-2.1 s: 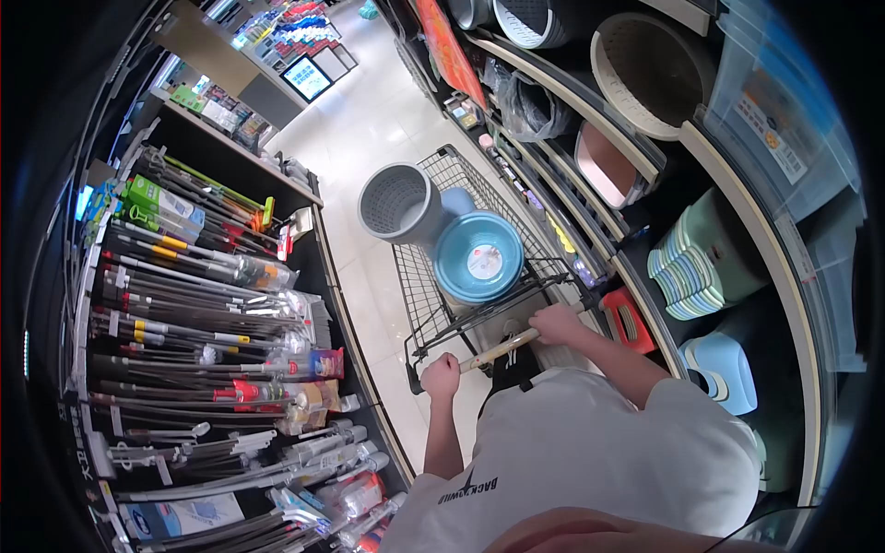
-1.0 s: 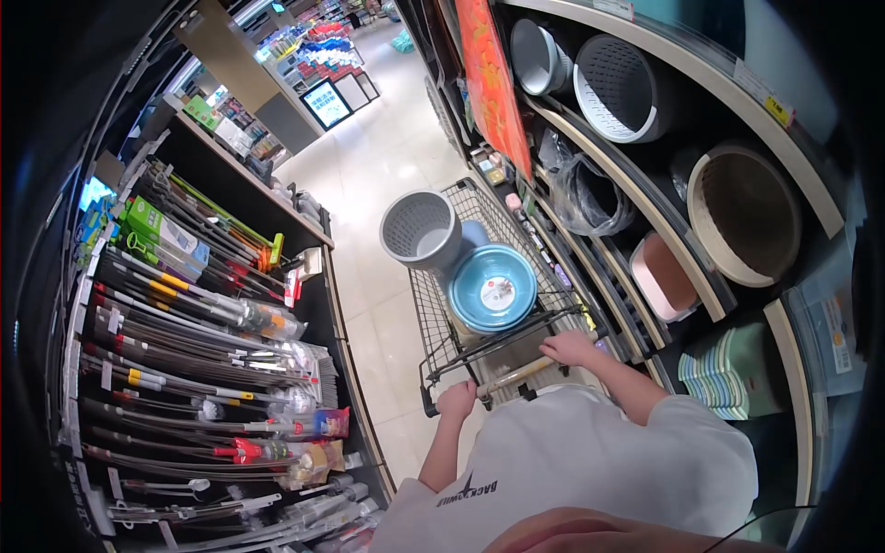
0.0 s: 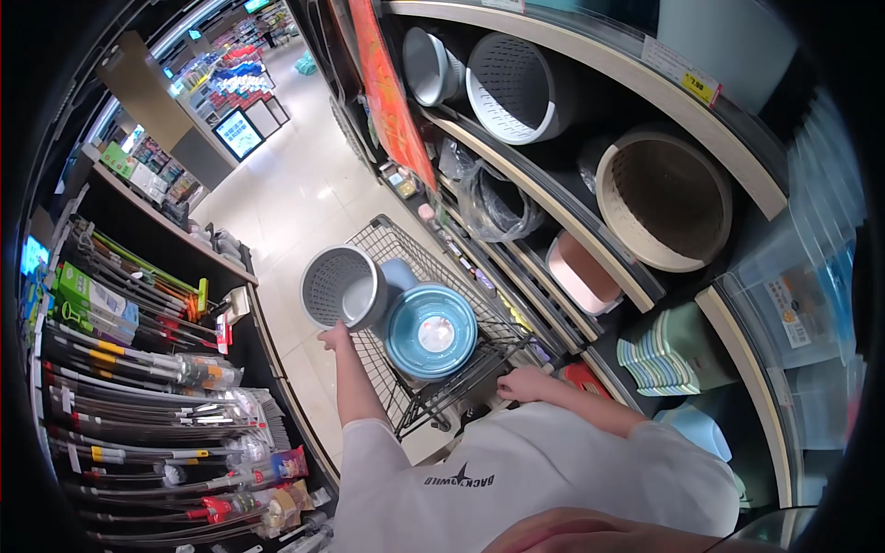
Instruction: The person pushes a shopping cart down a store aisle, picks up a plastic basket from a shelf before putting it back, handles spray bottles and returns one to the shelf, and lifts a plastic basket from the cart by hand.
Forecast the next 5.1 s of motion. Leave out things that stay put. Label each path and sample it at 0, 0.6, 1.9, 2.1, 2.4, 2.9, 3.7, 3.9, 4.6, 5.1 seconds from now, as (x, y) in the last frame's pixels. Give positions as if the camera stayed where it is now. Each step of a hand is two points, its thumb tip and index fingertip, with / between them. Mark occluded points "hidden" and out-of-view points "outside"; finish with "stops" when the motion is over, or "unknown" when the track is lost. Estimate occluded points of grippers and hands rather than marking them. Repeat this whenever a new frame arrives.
wire shopping cart: (431, 336) (429, 341) (414, 323) stops
gray perforated plastic basket: (344, 289) (337, 285) (451, 328) (453, 325) (447, 332) (432, 333) (440, 347) (430, 337) (404, 347) (331, 374)
left hand: (338, 322)/(326, 334) (321, 313)/(318, 317) (421, 377)/(375, 344) (414, 374)/(376, 343) (400, 375)/(371, 348) (395, 378)/(348, 346) (408, 402)/(378, 344) (424, 404)/(369, 348) (362, 385)/(369, 357) unknown
right hand: (501, 394)/(509, 391) (502, 394)/(508, 391) (515, 347)/(503, 355) (513, 348)/(497, 356) (516, 350)/(498, 345) (508, 337)/(496, 322) (528, 307)/(521, 282) (520, 312)/(518, 278) (492, 354)/(481, 309) (452, 374)/(437, 333)

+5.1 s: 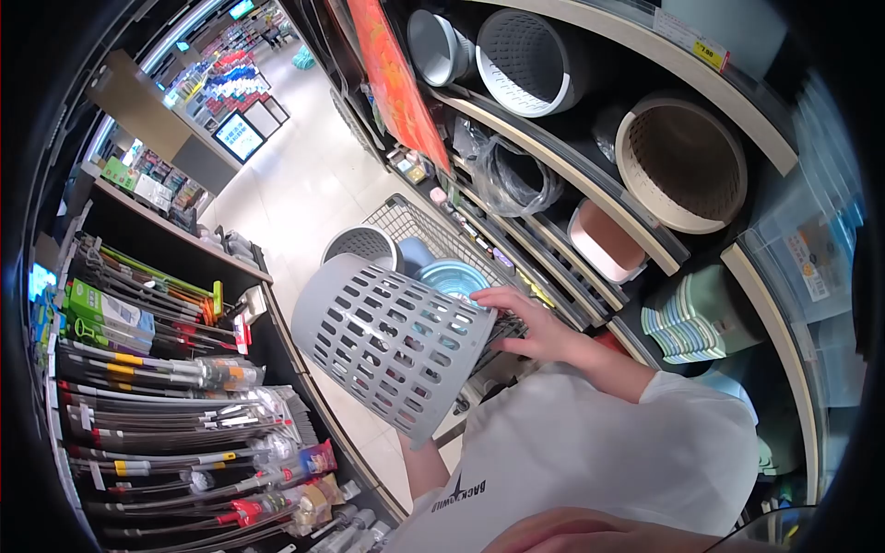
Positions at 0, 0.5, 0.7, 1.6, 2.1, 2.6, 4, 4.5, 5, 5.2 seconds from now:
gray perforated plastic basket: (390, 341) (362, 360) (361, 363) (448, 125) (487, 87) (520, 72) (524, 73) (528, 75) (532, 72) (541, 64)
right hand: (495, 344)/(479, 301) (457, 378)/(453, 366) (458, 396)/(449, 387) (502, 221)/(509, 211) (519, 161)/(521, 153) (523, 131)/(531, 124) (544, 102)/(574, 110) (573, 79)/(574, 105) (579, 75)/(584, 79) (592, 69)/(598, 73)

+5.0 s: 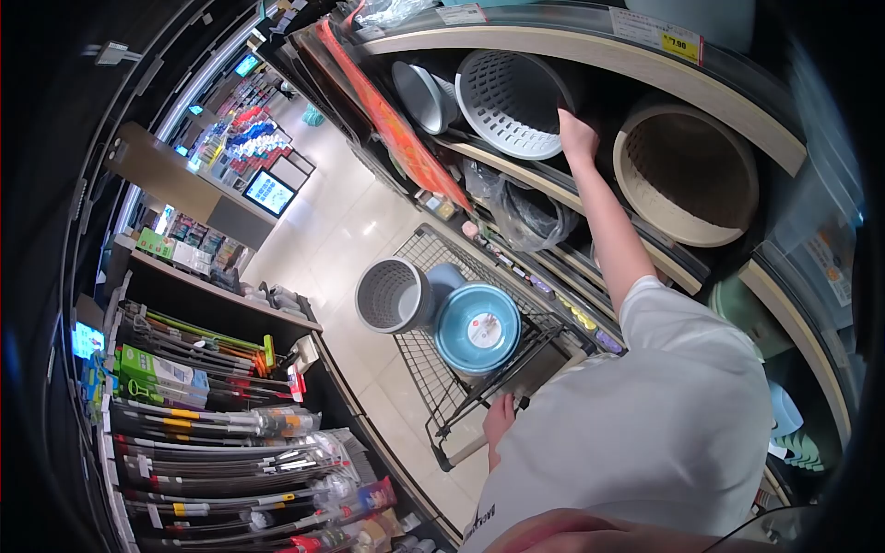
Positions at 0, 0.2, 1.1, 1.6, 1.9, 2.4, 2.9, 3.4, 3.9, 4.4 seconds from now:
wire shopping cart: (474, 340) (474, 340) (474, 340) (474, 340) (467, 337) (469, 323) (471, 310) (446, 306) (430, 304) (422, 303)
gray perforated plastic basket: (517, 105) (523, 95) (505, 105) (496, 104) stops
gray perforated plastic basket: (394, 294) (394, 294) (394, 294) (394, 294) (394, 294) (394, 294) (394, 294) (394, 294) (387, 276) (365, 263)
left hand: (508, 397)/(510, 395) (508, 396)/(510, 395) (509, 398)/(508, 399) (510, 396)/(508, 401) (511, 395)/(509, 400) (511, 389)/(510, 399) (508, 369)/(508, 380) (409, 325)/(412, 332) (366, 298)/(362, 308) (337, 291)/(338, 298)
right hand: (560, 100)/(569, 101) (571, 91)/(581, 91) (539, 144)/(572, 128) (528, 150)/(562, 128) (551, 199)/(555, 175) (547, 355)/(546, 353) (541, 332)/(543, 329) (524, 341)/(533, 336) (510, 337)/(519, 331) (495, 335)/(505, 332)

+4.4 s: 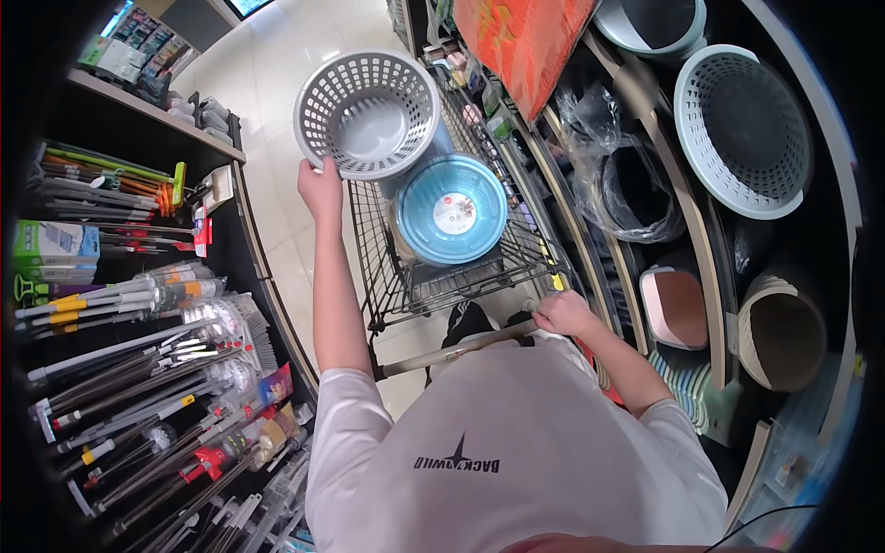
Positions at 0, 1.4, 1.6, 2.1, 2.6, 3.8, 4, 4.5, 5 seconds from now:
gray perforated plastic basket: (368, 116) (527, 230) (521, 230) (510, 235) (503, 241) (481, 258) (488, 260) (492, 274) (485, 280)
left hand: (329, 158)/(324, 168) (536, 365)/(437, 305) (558, 403)/(504, 332) (494, 393)/(458, 336) (507, 395)/(478, 328) (452, 350)/(376, 274) (472, 350)/(397, 272) (488, 375)/(402, 285) (478, 375)/(388, 297)
right hand: (537, 315)/(549, 314) (580, 279)/(563, 277) (557, 284)/(547, 293) (552, 296)/(554, 304) (543, 292)/(540, 305) (531, 281)/(520, 302) (530, 280)/(512, 299) stops

